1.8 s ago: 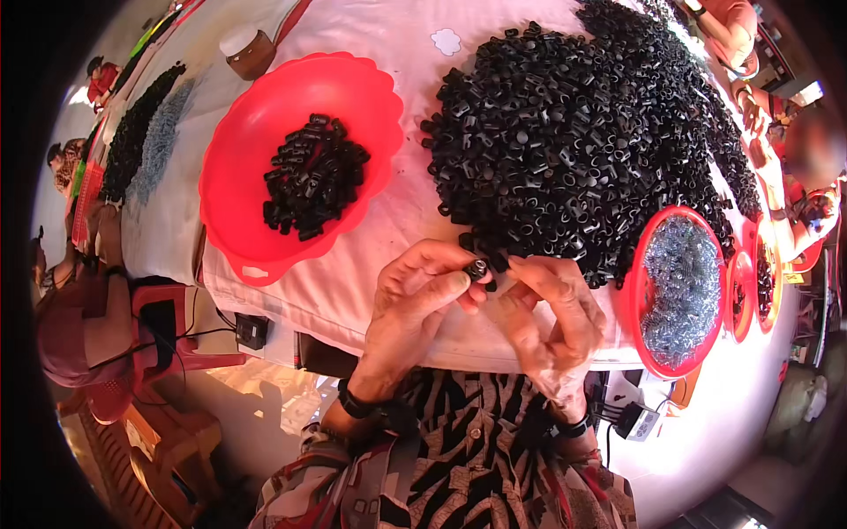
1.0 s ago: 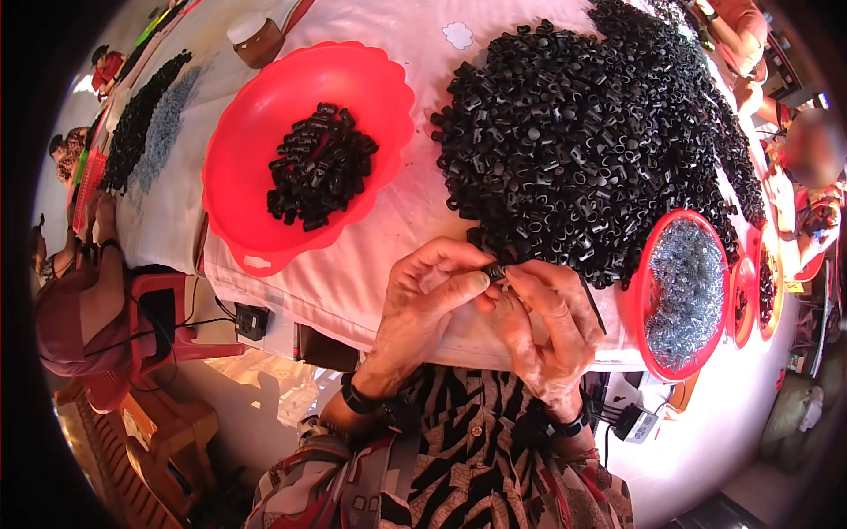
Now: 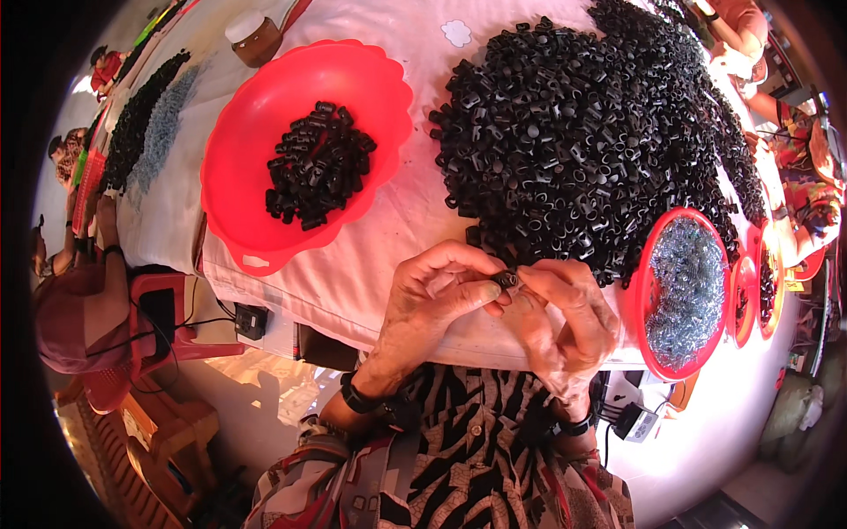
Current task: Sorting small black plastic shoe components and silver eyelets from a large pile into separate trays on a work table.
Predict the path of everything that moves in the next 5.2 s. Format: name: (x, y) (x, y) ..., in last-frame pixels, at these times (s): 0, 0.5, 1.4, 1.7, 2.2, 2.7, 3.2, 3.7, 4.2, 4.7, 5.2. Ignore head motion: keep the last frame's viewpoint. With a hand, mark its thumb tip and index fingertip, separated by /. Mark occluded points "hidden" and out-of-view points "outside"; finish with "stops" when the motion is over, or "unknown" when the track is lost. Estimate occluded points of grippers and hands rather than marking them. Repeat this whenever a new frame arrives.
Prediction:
black plastic cap: (506, 279) (484, 268) (432, 234) (434, 234) (467, 252) (506, 273) (507, 273) (509, 273) (508, 273) (504, 271) (499, 277)
left hand: (490, 289)/(494, 268) (468, 274)/(472, 256) (419, 247)/(427, 227) (422, 247)/(430, 227) (453, 261)/(462, 246) (492, 284)/(498, 267) (497, 283)/(503, 266) (500, 286)/(506, 266) (501, 287)/(505, 265) (500, 285)/(502, 266) (493, 288)/(498, 270)
right hand: (526, 297)/(526, 269) (603, 293)/(606, 275) (525, 270)/(518, 256) (491, 264)/(485, 251) (526, 261)/(526, 243) (538, 268)/(537, 254) (531, 273)/(533, 260) (529, 274)/(533, 259) (526, 274)/(533, 263) (520, 272)/(529, 254) (511, 276)/(516, 260)

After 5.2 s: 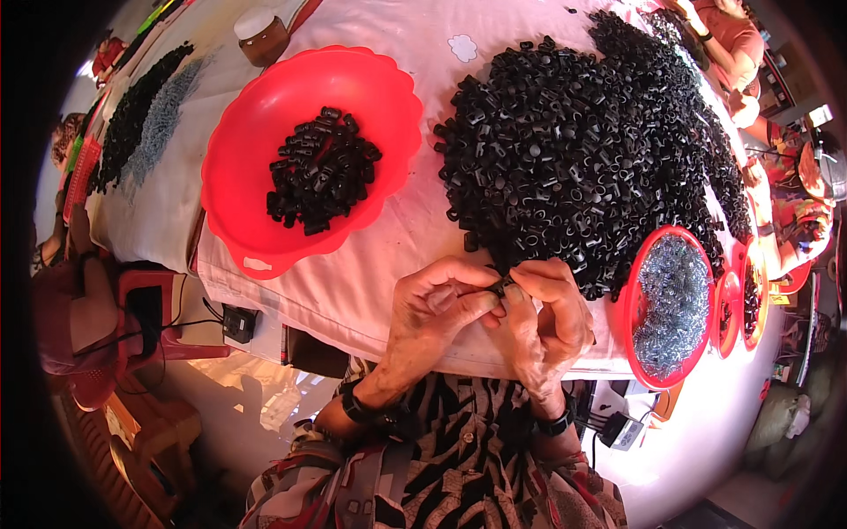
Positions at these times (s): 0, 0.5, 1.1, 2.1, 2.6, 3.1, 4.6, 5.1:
black plastic cap: (498, 288) (498, 278) (494, 285) (499, 290) (495, 292) (434, 258) hidden hidden
left hand: (491, 299)/(497, 282) (487, 288)/(495, 275) (483, 287)/(484, 289) (484, 279)/(487, 282) (481, 280)/(489, 281) (422, 279)/(414, 259) (439, 265)/(456, 249) (442, 263)/(458, 249)
right hand: (510, 288)/(516, 273) (493, 303)/(515, 264) (493, 296)/(509, 275) (491, 297)/(518, 272) (491, 301)/(510, 278) (539, 319)/(558, 290) (644, 311)/(646, 303) (639, 311)/(640, 304)

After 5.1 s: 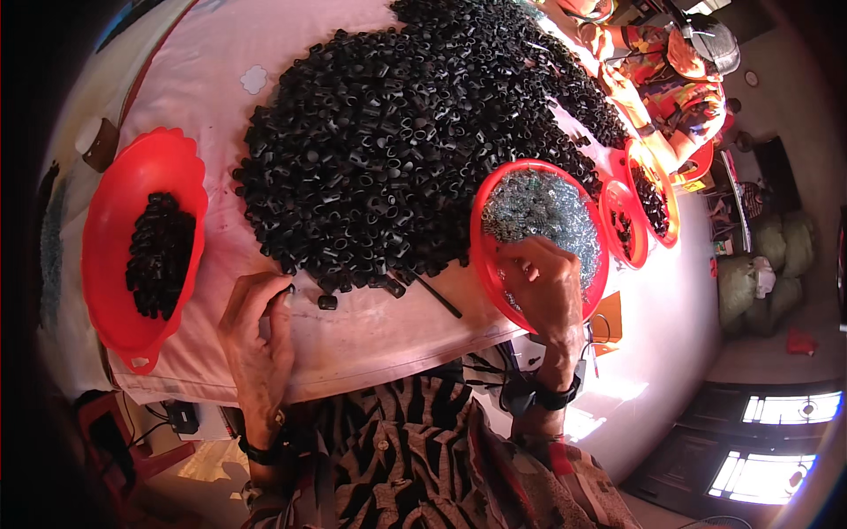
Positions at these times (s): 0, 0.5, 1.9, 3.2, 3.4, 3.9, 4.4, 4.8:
black plastic cap: (288, 290) (289, 289) (332, 304) (327, 309) (319, 304) (285, 295) (281, 294) (273, 292)
left hand: (277, 298)/(283, 281) (279, 301)/(285, 281) (326, 321)/(322, 300) (325, 326)/(319, 305) (314, 319)/(308, 295) (282, 307)/(278, 283) (279, 307)/(279, 286) (271, 306)/(271, 284)
right hand: (509, 262)/(506, 255) (502, 270)/(497, 254) (348, 305)/(347, 291) (352, 312)/(341, 299) (363, 305)/(355, 291) (363, 307)/(354, 299) (362, 293)/(351, 277) (360, 297)/(355, 285)

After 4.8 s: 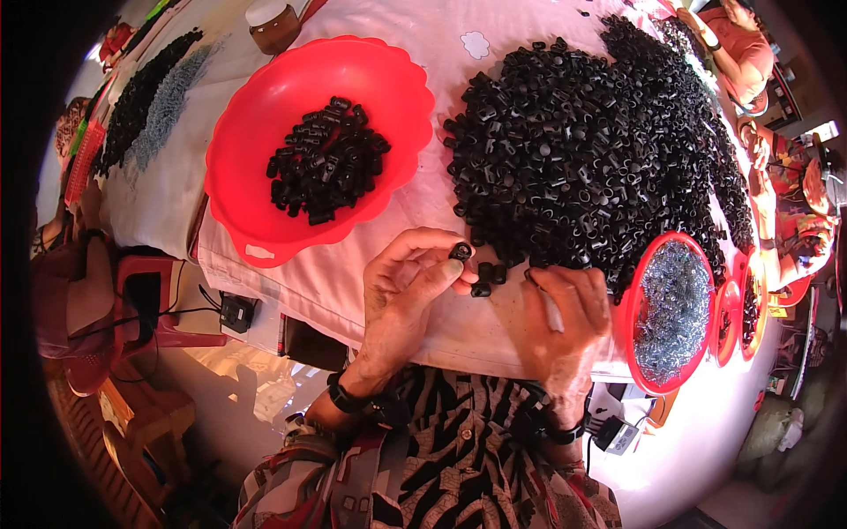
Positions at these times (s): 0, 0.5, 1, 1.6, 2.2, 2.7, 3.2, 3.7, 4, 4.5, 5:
black plastic cap: (461, 253) (461, 254) (462, 255) (455, 250) (458, 251) (463, 253) (461, 250) (459, 248) (461, 251) (479, 264) (510, 290)
left hand: (454, 265)/(459, 244) (454, 267)/(462, 250) (455, 266)/(461, 247) (449, 263)/(454, 239) (451, 263)/(455, 240) (456, 264)/(462, 245) (453, 263)/(459, 237) (451, 261)/(456, 240) (455, 264)/(460, 239) (471, 276)/(475, 253) (500, 300)/(504, 282)
right hand: (527, 292)/(532, 280) (582, 291)/(584, 279) (605, 295)/(611, 284) (511, 311)/(514, 305) (514, 285)/(516, 262) (496, 290)/(497, 264) (561, 276)/(557, 257) (517, 271)/(519, 253) (515, 283)/(514, 266) (520, 284)/(522, 270) (535, 293)/(539, 278)

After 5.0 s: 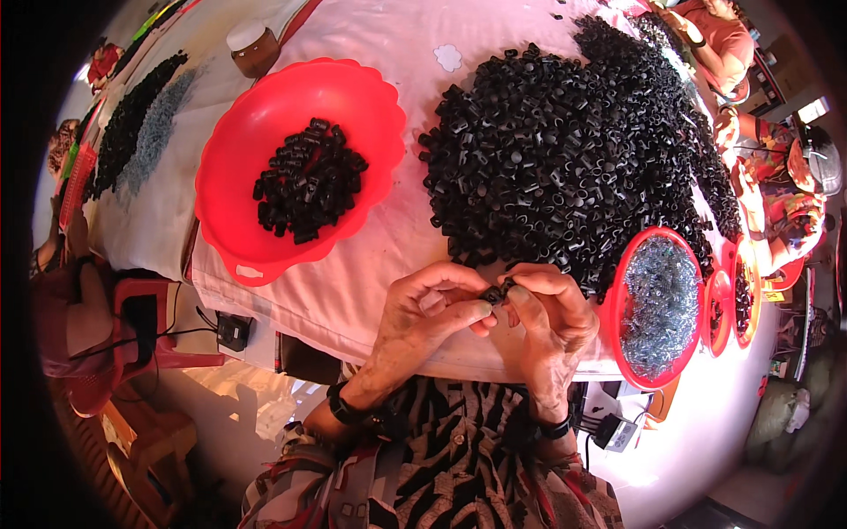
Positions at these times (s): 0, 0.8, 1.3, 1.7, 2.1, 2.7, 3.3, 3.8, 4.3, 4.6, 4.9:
left hand: (482, 307)/(484, 289) (482, 304)/(486, 289) (481, 304)/(486, 291) (474, 296)/(477, 281) (475, 300)/(478, 292) (458, 286)/(466, 296) (337, 235)/(327, 212) (428, 296)/(446, 268) (406, 279)/(426, 258) stops
right hand: (515, 297)/(516, 283) (504, 297)/(516, 286) (499, 299)/(508, 287) (481, 313)/(504, 277) (486, 305)/(505, 282) (476, 309)/(503, 289) (530, 314)/(545, 292) (571, 313)/(570, 300) (641, 324)/(647, 314) (629, 331)/(633, 313) (628, 324)/(628, 308)

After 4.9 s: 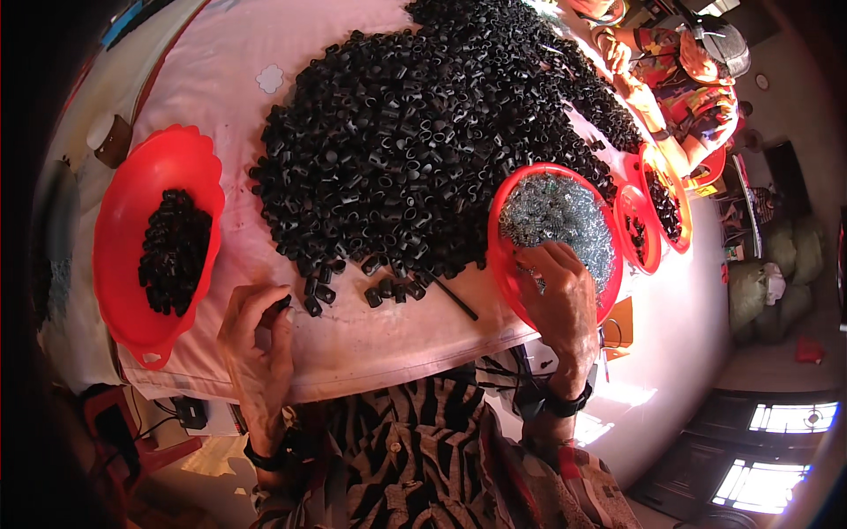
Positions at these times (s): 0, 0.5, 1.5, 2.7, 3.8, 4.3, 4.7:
black plastic cap: (282, 303) (299, 303) (311, 312) (321, 310) (284, 301) (254, 301) (262, 302)
left hand: (280, 316)/(283, 290) (303, 318)/(300, 292) (312, 317)/(309, 299) (332, 326)/(317, 309) (294, 311)/(293, 291) (264, 313)/(267, 294) unknown
right hand: (531, 277)/(523, 261) (540, 262)/(535, 249) (354, 307)/(357, 294) (348, 314)/(349, 302) (394, 282)/(390, 268) (402, 281)/(392, 271) (407, 268)/(395, 257)

